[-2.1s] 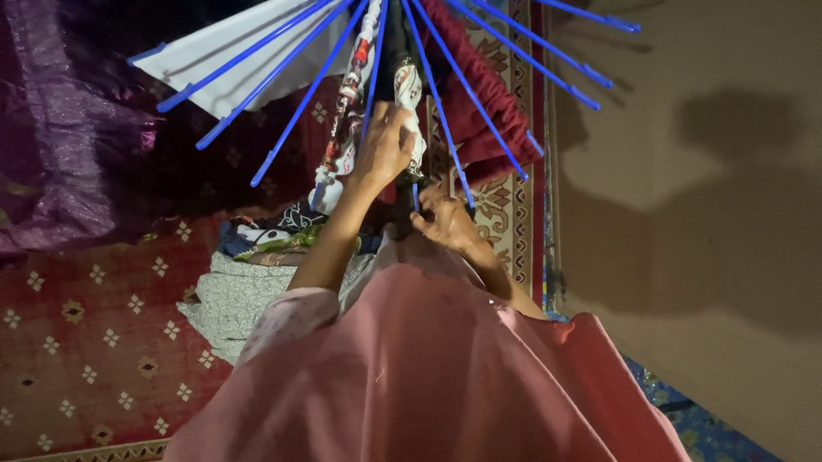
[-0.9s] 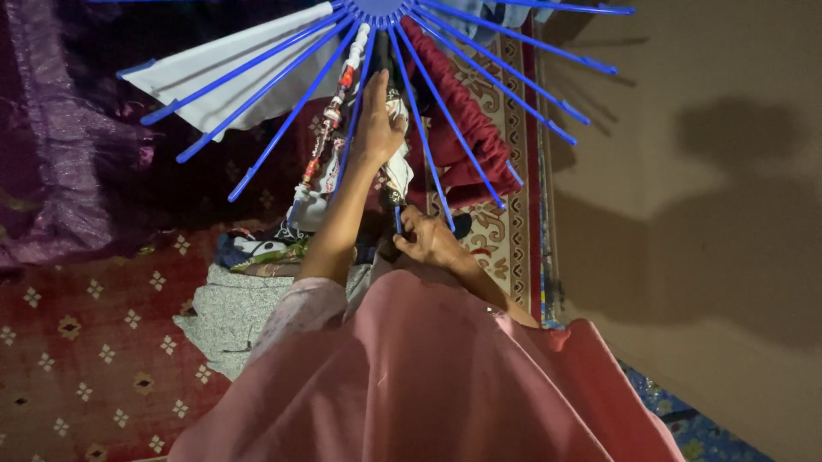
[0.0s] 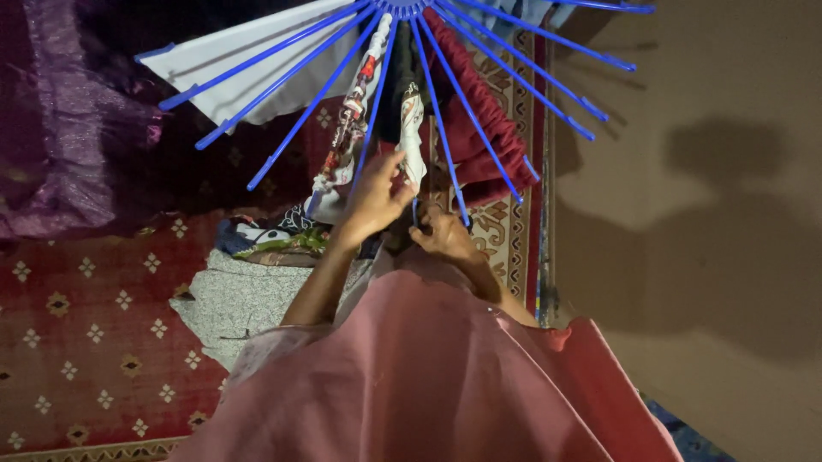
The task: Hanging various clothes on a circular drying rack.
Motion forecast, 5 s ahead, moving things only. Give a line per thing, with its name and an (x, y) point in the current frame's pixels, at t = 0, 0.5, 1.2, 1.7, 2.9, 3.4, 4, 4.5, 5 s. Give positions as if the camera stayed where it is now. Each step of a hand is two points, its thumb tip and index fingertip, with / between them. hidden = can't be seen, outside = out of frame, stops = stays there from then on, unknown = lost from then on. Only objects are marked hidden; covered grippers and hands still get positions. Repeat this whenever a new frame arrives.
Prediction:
grey speckled garment: (238, 302) (238, 302) (238, 302) (238, 302) (241, 264) (247, 261) (242, 263) (154, 288) (173, 387)
blue circular drying rack: (398, 41) (398, 38) (384, 38) (388, 49) (354, 112) stops
left hand: (414, 181)/(400, 146) (341, 168)/(335, 157) (366, 170)/(356, 145) (367, 189)/(361, 155) (329, 255)/(319, 243) (339, 252)/(339, 247) (335, 265)/(316, 251) (139, 289)/(140, 271) (221, 264)/(212, 219)
right hand: (414, 231)/(425, 208) (418, 226)/(428, 207) (461, 203)/(462, 196) (445, 223)/(452, 199) (432, 266)/(428, 246) (428, 271)/(424, 259) (433, 281)/(427, 264) (427, 277)/(424, 263) (420, 282)/(416, 263)

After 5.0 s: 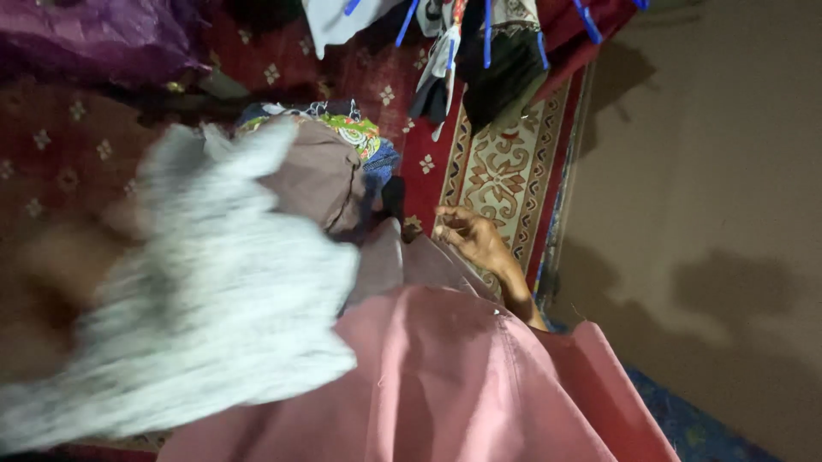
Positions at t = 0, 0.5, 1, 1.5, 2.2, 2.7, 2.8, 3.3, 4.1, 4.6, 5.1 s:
grey speckled garment: (218, 295) (602, 126) (631, 131) (500, 187) (586, 190) (647, 215) (650, 228) (651, 285) (665, 276) (696, 233) (665, 254)
left hand: (291, 163)/(290, 105) (534, 110)/(555, 36) (483, 27)/(474, 9) (556, 216)/(551, 209) (510, 238)/(521, 214) (466, 181)/(467, 178) (467, 180)/(466, 176) (458, 120)/(464, 114) (428, 163)/(434, 163) (399, 80)/(417, 71) (436, 124)/(430, 129)
right hand: (441, 234)/(438, 213) (513, 213)/(511, 205) (658, 177)/(649, 179) (565, 216)/(528, 193) (608, 185)/(602, 167) (750, 273)/(742, 241) (765, 295)/(755, 259) (762, 382)/(775, 341) outside (809, 340)/(803, 310) (796, 361)/(800, 319)

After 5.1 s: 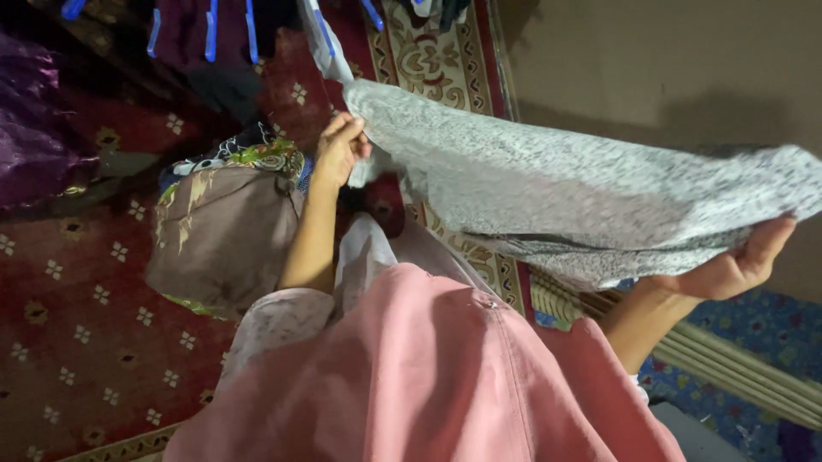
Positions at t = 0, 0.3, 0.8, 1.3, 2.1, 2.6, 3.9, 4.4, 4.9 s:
grey speckled garment: (572, 193) (552, 209) (587, 201) (508, 176) (457, 178) (437, 165) (494, 164) (528, 155) (537, 142)
left hand: (361, 121)/(358, 128) (353, 114)/(381, 96) (395, 186)/(402, 165) (366, 187)/(364, 167) (347, 151)/(360, 135) (342, 146)/(353, 138) (404, 141)/(418, 134) (392, 44)/(404, 33) (400, 43)/(416, 36)
right hand: (784, 231)/(774, 186) (732, 271)/(724, 227) (772, 220)/(756, 178) (676, 171)/(673, 153) (568, 152)/(564, 155) (541, 147)/(535, 147) (607, 161)/(604, 165) (674, 208)/(671, 219) (701, 205)/(693, 216)

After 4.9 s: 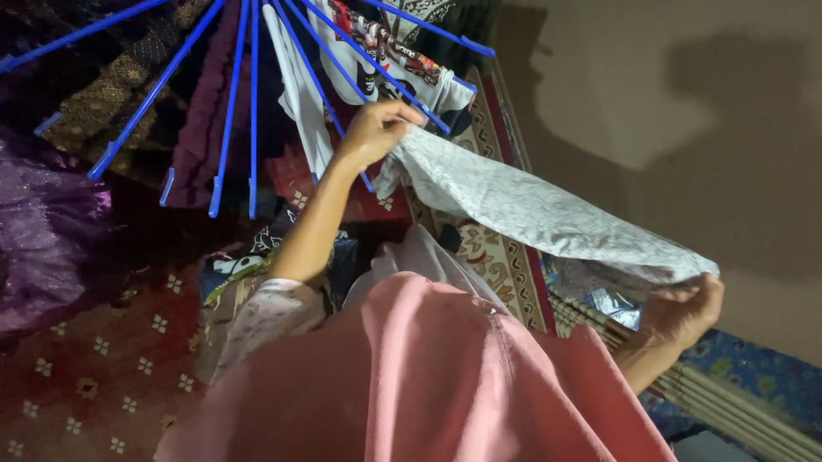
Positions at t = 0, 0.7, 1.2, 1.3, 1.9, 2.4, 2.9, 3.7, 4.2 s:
grey speckled garment: (539, 216) (452, 172) (414, 152) (398, 145) (408, 154) (429, 153) (389, 127) (376, 124) (381, 134)
left hand: (407, 129)/(420, 123) (350, 26)/(353, 19) (295, 14)/(301, 5) (284, 14)/(290, 5) (360, 88)/(368, 86) (387, 93)/(387, 93) (318, 50)/(318, 42) (365, 102)/(366, 101) (349, 76)/(348, 79)
right hand: (710, 275)/(703, 286) (586, 249)/(584, 256) (527, 242)/(525, 244) (508, 236)/(501, 237) (494, 221)/(482, 221) (531, 215)/(520, 209) (461, 196)/(450, 203) (438, 180)/(421, 182) (439, 170)/(419, 169)

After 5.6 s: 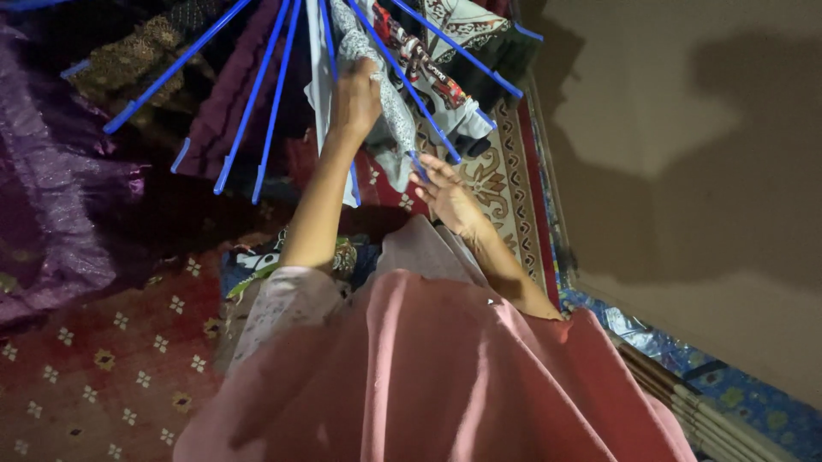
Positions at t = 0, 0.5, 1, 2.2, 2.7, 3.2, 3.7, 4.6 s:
grey speckled garment: (390, 113) (380, 97) (377, 101) (376, 112) (389, 126) (378, 121) (379, 127) (377, 120)
blue circular drying rack: (308, 32) (325, 53) (313, 15) stops
left hand: (374, 78)/(372, 68) (407, 151)/(401, 140) (401, 141)/(396, 137) (409, 171)/(410, 168) (385, 120)/(360, 84) (345, 50)/(338, 41) (342, 57)/(333, 53) (334, 43)/(324, 29)
right hand: (431, 171)/(422, 158) (424, 180)/(423, 164) (423, 180)/(421, 163) (426, 212)/(418, 179) (416, 220)/(410, 183) (417, 223)/(409, 186) (419, 230)/(409, 193) (419, 223)/(411, 186)

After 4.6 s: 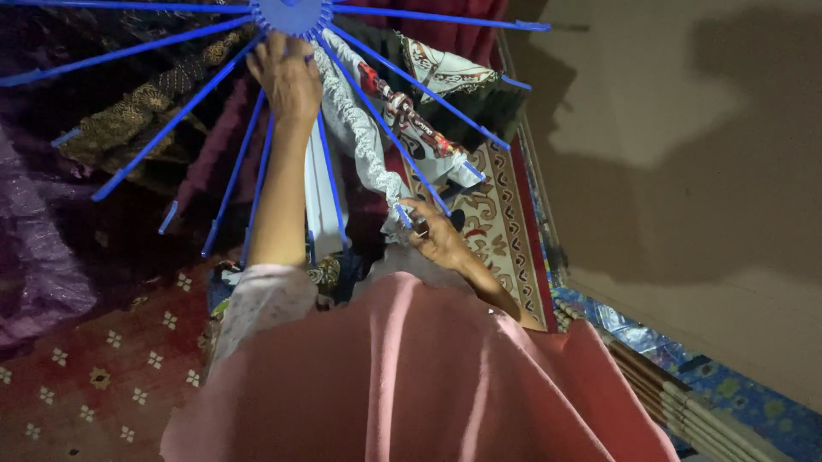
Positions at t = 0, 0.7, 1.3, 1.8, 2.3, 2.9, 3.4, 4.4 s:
grey speckled garment: (363, 139) (364, 153) (370, 151) (370, 157) (371, 153) (376, 158) (370, 127) (355, 139)
left hand: (317, 66)/(307, 53) (337, 102)/(341, 96) (358, 134)/(349, 103) (356, 139)/(355, 118) (359, 127)/(342, 98) (361, 104)/(324, 72) (393, 145)/(365, 141) (392, 205)/(381, 201)
right hand: (410, 239)/(400, 202) (414, 236)/(400, 202) (410, 234)/(402, 199) (409, 234)/(400, 199) (407, 235)/(401, 200) (408, 237)/(402, 203) (412, 233)/(401, 200) (359, 167)/(365, 119)

